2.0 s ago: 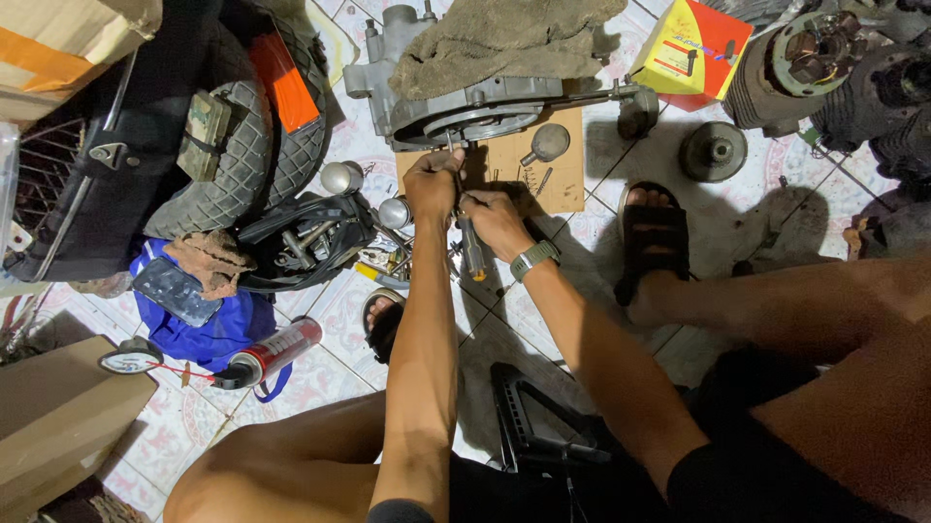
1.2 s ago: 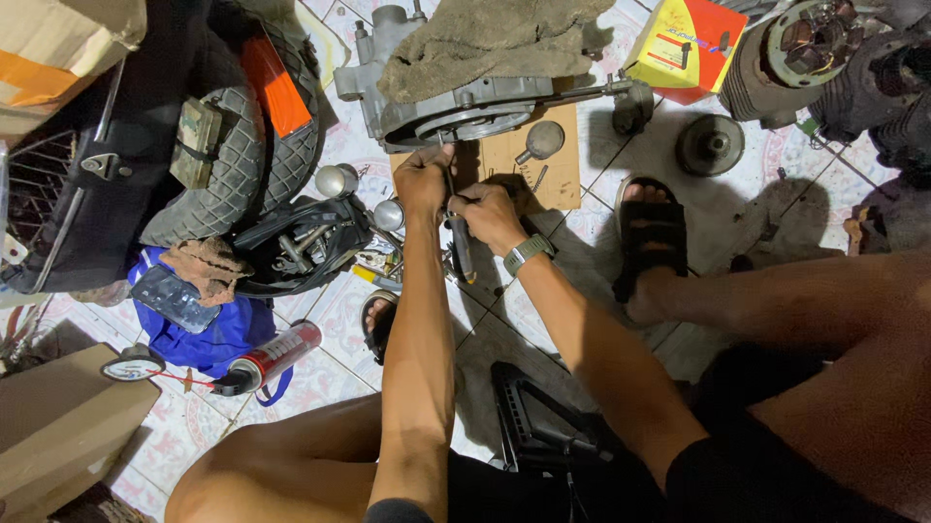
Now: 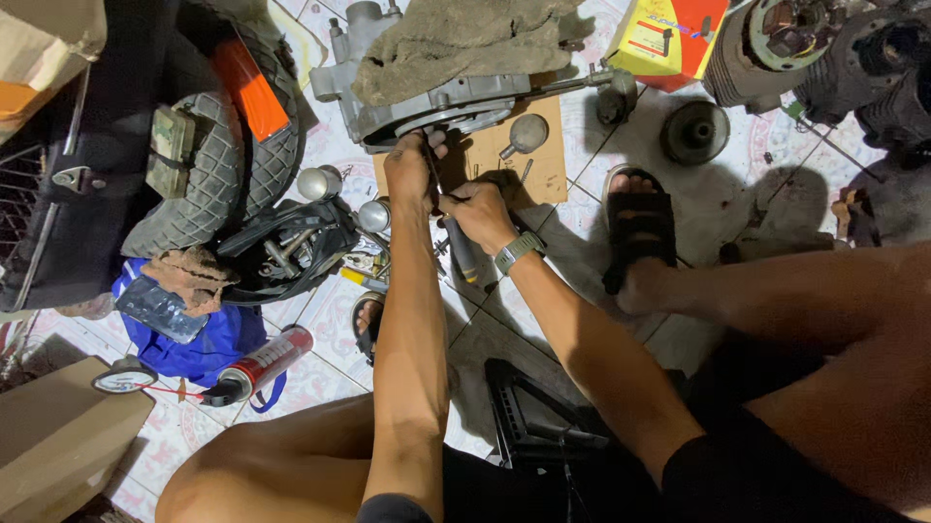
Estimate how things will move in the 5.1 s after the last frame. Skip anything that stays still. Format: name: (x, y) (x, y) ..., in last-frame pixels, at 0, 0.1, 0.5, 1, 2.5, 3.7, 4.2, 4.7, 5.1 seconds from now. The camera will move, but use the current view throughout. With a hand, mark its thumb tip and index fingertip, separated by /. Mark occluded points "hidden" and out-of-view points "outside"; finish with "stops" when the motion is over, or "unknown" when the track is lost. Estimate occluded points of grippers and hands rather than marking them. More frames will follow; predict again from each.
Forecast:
screwdriver with grey and orange handle: (452, 230) (457, 229) (478, 245) (554, 236) (497, 215) stops
left hand: (424, 135)/(432, 130) (425, 135)/(434, 130) (421, 138)/(429, 136) (527, 181)/(518, 180) (485, 134)/(484, 123) (482, 132)/(481, 123) (479, 129)/(487, 118) stops
right hand: (433, 201)/(441, 202) (440, 205)/(446, 206) (469, 237)/(475, 240) (551, 214)/(549, 222) (487, 185)/(480, 200) (481, 187)/(478, 198) (489, 188)/(483, 195) (488, 189)/(481, 197) (487, 188)/(489, 201)

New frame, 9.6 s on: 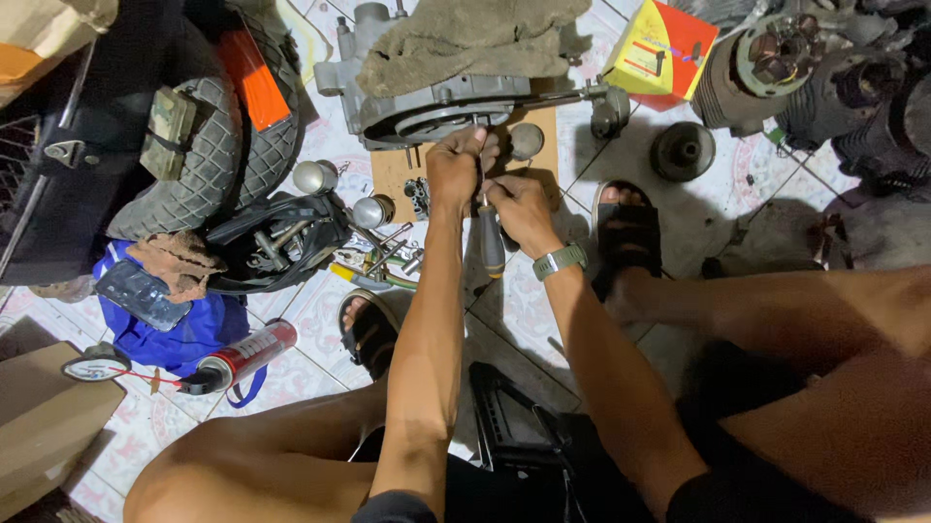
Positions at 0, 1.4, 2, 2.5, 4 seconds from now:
left hand: (486, 129)/(485, 132) (477, 111)/(479, 113) (478, 112)/(479, 117) (476, 116)/(484, 115) (526, 188)/(519, 191)
right hand: (487, 186)/(481, 192) (480, 192)/(479, 195) (484, 188)/(481, 196) (472, 193)/(473, 202) (547, 254)/(551, 263)

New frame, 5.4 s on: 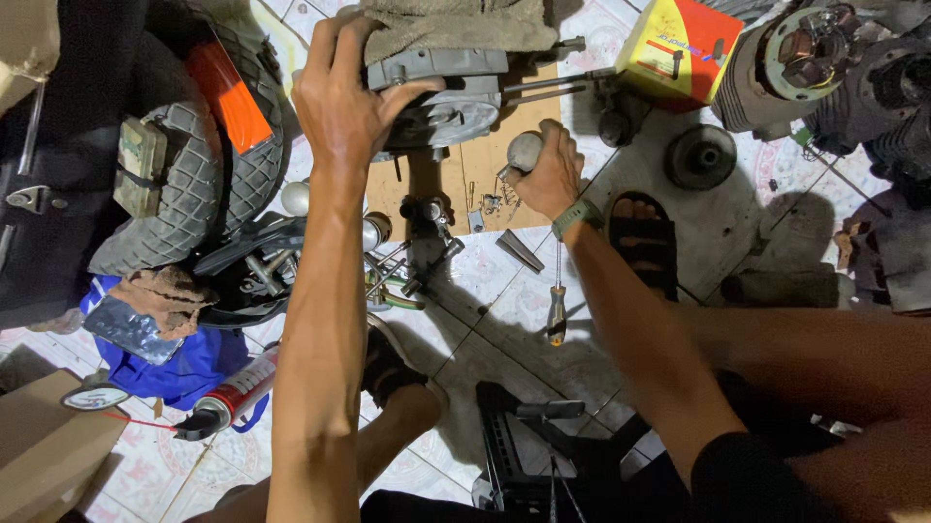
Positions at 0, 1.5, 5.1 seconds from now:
dirty brown rag: (454, 25) outside hidden
left hand: (446, 89)/(374, 33) (387, 35)/(308, 23) unknown
right hand: (514, 174)/(543, 132) (539, 51)/(529, 65) (462, 235)/(468, 231)

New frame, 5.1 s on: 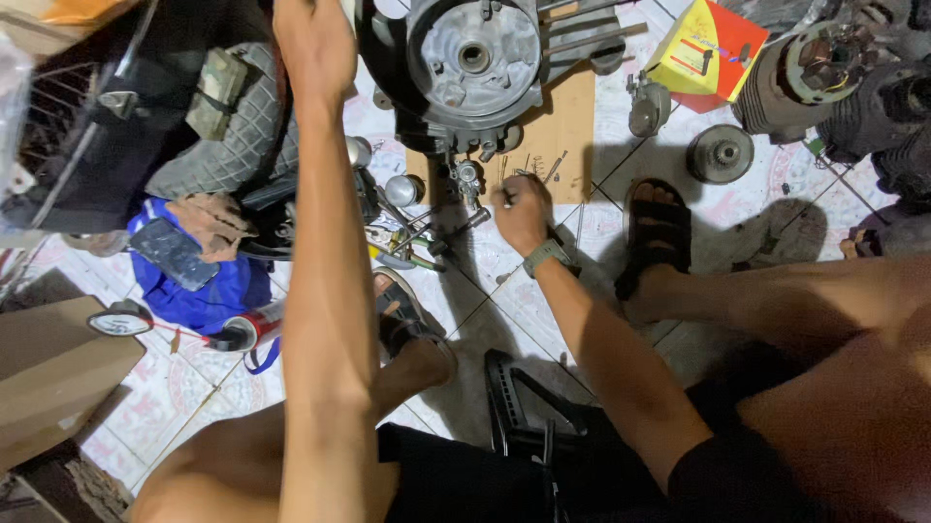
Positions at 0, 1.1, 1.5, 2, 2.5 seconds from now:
right hand: (496, 188)/(502, 188) (502, 241)/(503, 195) (524, 223)/(511, 215) (520, 228)/(512, 192) (555, 219)/(527, 191)

